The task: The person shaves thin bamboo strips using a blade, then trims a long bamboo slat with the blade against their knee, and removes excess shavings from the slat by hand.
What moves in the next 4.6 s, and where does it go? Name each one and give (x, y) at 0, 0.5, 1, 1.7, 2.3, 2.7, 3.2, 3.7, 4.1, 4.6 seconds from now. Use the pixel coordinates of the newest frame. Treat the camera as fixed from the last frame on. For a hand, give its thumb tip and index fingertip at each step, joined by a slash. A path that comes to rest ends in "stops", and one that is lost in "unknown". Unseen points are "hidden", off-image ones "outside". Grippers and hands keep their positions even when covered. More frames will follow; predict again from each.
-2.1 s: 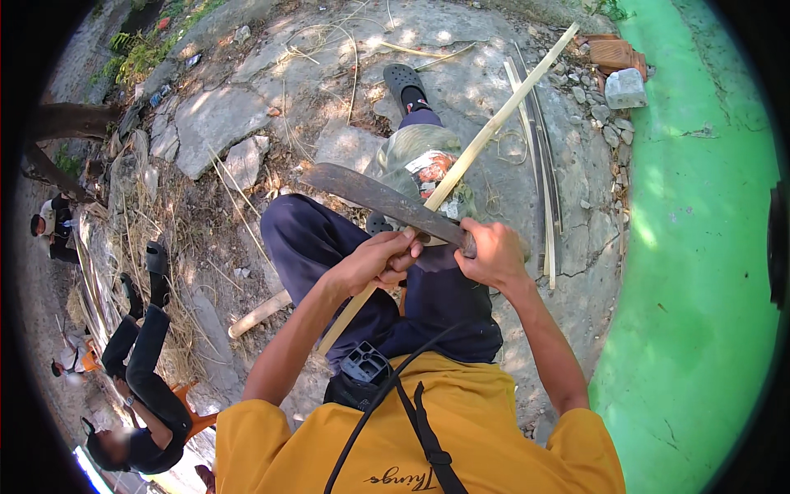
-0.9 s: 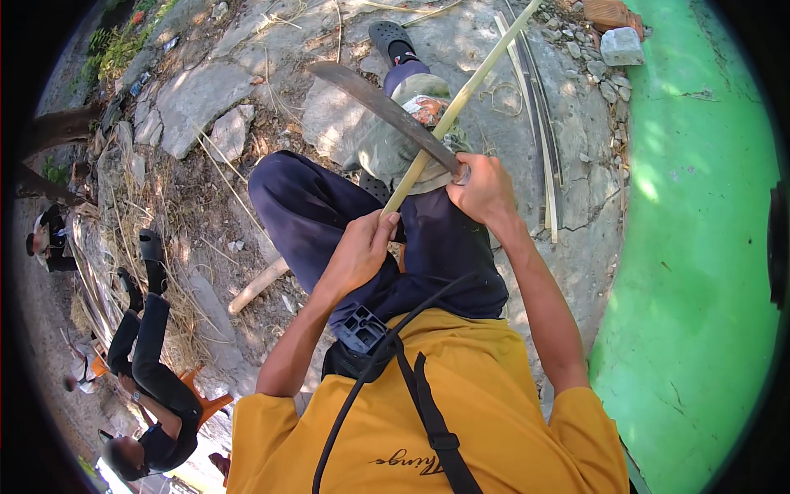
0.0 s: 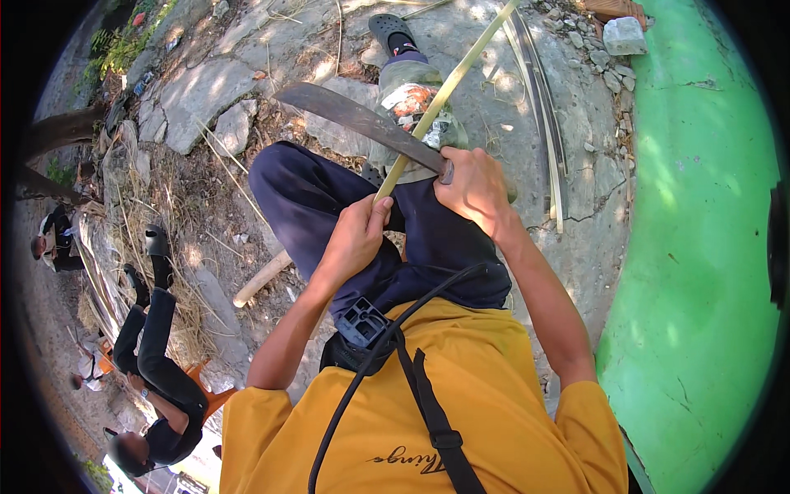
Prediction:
dark steel machete: (373, 123) (370, 127) (373, 131) (382, 121) (377, 120) (369, 139) (388, 104) (383, 108) (387, 105) (377, 126)
long pale bamboo slat: (404, 158) (397, 160) (396, 167) (405, 169) (397, 169) (395, 172) (394, 186) (391, 187) (387, 201) (402, 152)
left hand: (388, 193)/(379, 215) (388, 186)/(379, 208) (389, 186)/(379, 208) (399, 186)/(391, 212) (393, 192)/(385, 219) (394, 185)/(386, 212) (384, 214)/(376, 243) (370, 239)/(364, 266) (366, 257)/(358, 278) (377, 194)/(380, 210)
right hand: (445, 175)/(445, 162) (443, 177)/(440, 161) (448, 170)/(448, 151) (454, 175)/(452, 155) (448, 170)/(447, 149) (445, 175)/(443, 152) (449, 167)/(450, 145) (450, 167)/(451, 143) (452, 159)/(451, 138) (444, 173)/(448, 156)

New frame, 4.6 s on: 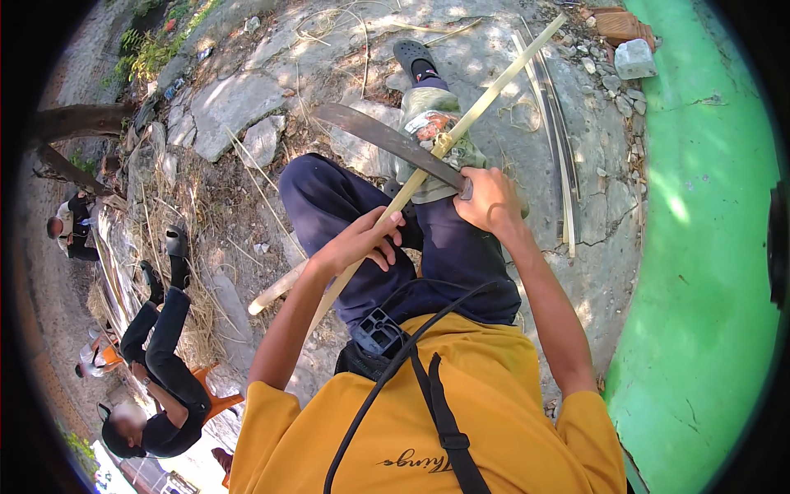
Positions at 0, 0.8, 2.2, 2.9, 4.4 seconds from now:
dark steel machete: (400, 146) (402, 148) (407, 120) (401, 134) (395, 153)
long pale bamboo slat: (422, 170) (427, 181) (410, 196) (405, 203) (405, 208)
left hand: (398, 208)/(400, 224) (424, 181)/(424, 204) (411, 208)/(404, 231) (402, 213)/(396, 235) (411, 207)/(406, 231)

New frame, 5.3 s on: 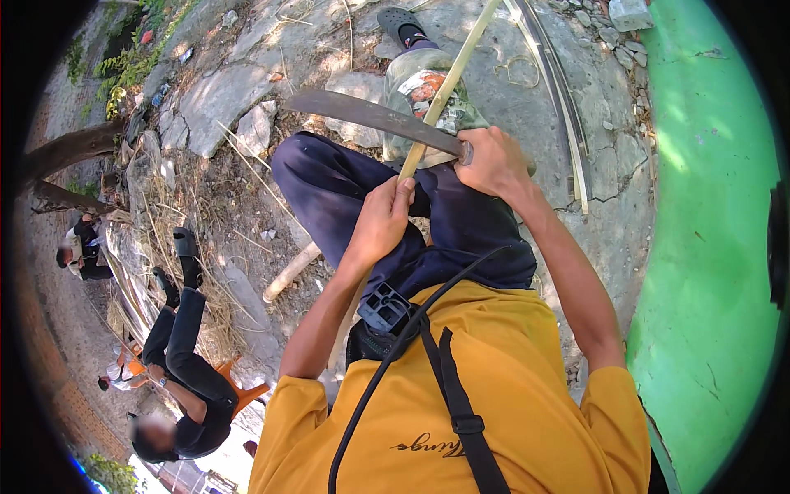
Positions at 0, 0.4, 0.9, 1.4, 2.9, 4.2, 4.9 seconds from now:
dark steel machete: (389, 121) (390, 122) (403, 96) (407, 90) (396, 110) (393, 105) (399, 105)
left hand: (408, 178)/(405, 203) (413, 179)/(409, 203) (412, 189)/(408, 214) (411, 192)/(408, 217) (407, 172)/(403, 198) (400, 185)/(396, 211) (401, 191)/(397, 217)
right hand: (462, 154)/(461, 137) (467, 157)/(463, 137) (468, 141)/(468, 122) (468, 139)/(467, 121) (467, 152)/(464, 137) (464, 149)/(460, 131) (461, 152)/(459, 131)

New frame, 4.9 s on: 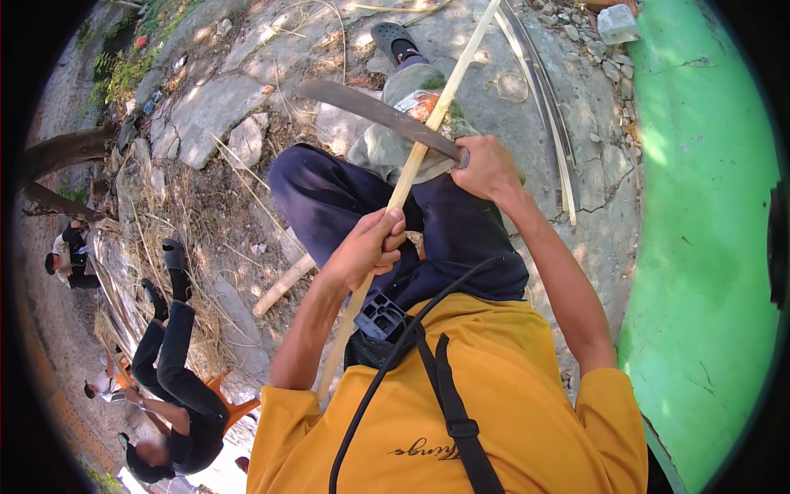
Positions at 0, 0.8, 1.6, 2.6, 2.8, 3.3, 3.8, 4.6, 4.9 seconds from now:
dark steel machete: (395, 120) (394, 119) (438, 98) (394, 130) (390, 130) (387, 130) (395, 119) (394, 117) (404, 111)
long pale bamboo slat: (400, 193) (413, 155) (402, 173) (429, 156) (427, 158) (413, 184) (410, 191) (404, 194) (407, 212)
left hand: (399, 205)/(394, 231) (385, 202)/(385, 218) (414, 163)/(406, 173) (426, 165)/(424, 180) (428, 163)/(425, 177) (417, 183)/(410, 207) (415, 188)/(409, 208) (409, 193)/(401, 220) (410, 217)/(402, 244)
right hand: (456, 167)/(453, 146) (455, 165)/(456, 144) (464, 167)/(470, 154) (457, 182)/(465, 167) (457, 177)/(468, 166) (454, 177)/(463, 167) (455, 176)/(464, 170) (454, 178)/(462, 167) (459, 169)/(462, 158)

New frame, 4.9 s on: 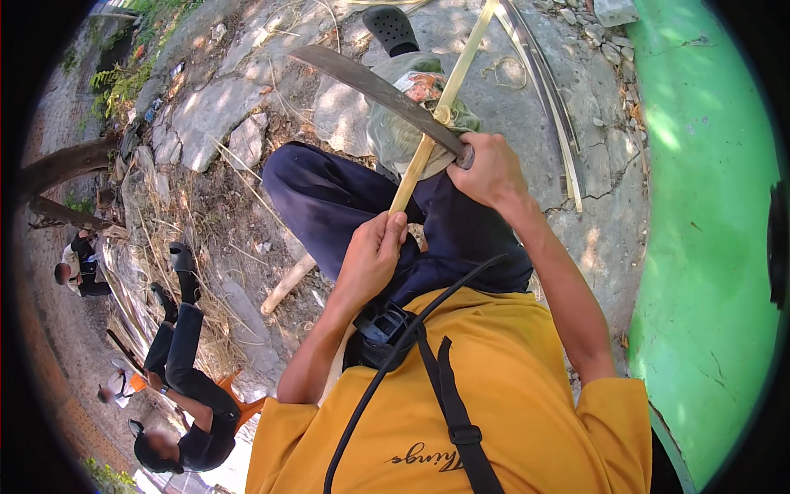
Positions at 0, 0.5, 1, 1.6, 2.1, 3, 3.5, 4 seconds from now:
dark steel machete: (393, 99) (392, 101) (388, 113) (377, 131) (379, 115) (383, 112) (376, 120) (387, 102)
long pale bamboo slat: (400, 200) (399, 191) (399, 186) (404, 172) (404, 172) (405, 174) (398, 178) (394, 183)
left hand: (403, 205)/(396, 233) (408, 190)/(401, 208) (406, 183)/(399, 198) (415, 155)/(409, 179) (414, 161)/(408, 188) (414, 160)/(409, 185) (413, 161)/(407, 191) (401, 182)/(395, 211)
right hand: (452, 154)/(456, 143) (454, 161)/(458, 147) (454, 165)/(458, 150) (455, 176)/(454, 151) (453, 164)/(457, 149) (450, 166)/(454, 151) (450, 164)/(455, 151) (452, 154)/(460, 145)

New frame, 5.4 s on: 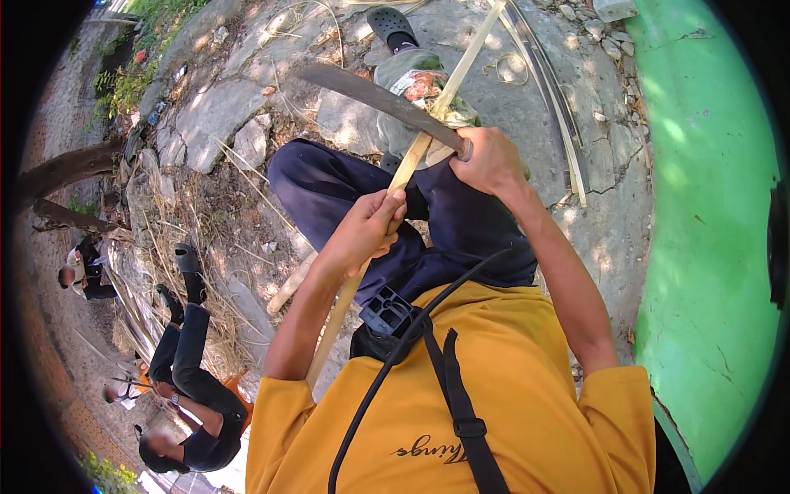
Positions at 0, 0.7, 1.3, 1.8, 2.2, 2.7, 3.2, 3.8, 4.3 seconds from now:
dark steel machete: (393, 105) (385, 122) (408, 93) (414, 83) (526, 88) (540, 171) (501, 174) hidden hidden
long pale bamboo slat: (397, 184) (400, 178) (402, 188) (392, 193) (369, 172) (305, 103) (317, 97) (339, 101) (349, 121)
left hand: (404, 188)/(395, 217) (408, 168)/(401, 197) (408, 185)/(398, 214) (381, 216)/(375, 245) (345, 199)/(340, 194) (317, 104)/(311, 95) (327, 91)/(320, 86) (328, 104)/(330, 102) (339, 120)/(344, 119)
right hand: (454, 154)/(462, 147) (454, 164)/(457, 153) (458, 147)/(465, 142) (461, 146)/(469, 141) (501, 153)/(500, 138) (532, 191)/(539, 184) (502, 198)/(513, 183) (502, 205)/(517, 195) (523, 77)/(516, 61)

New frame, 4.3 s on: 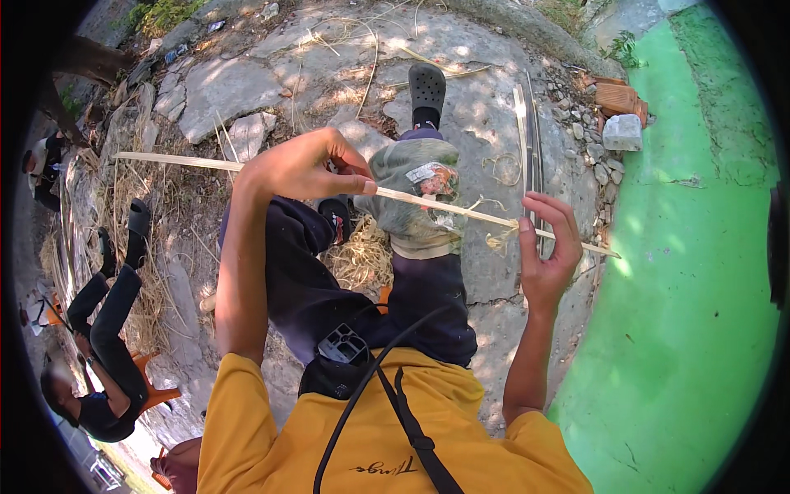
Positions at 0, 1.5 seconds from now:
left hand: (370, 187)/(371, 184) (359, 200)/(359, 193)
right hand: (533, 213)/(535, 200) (518, 216)/(515, 219)

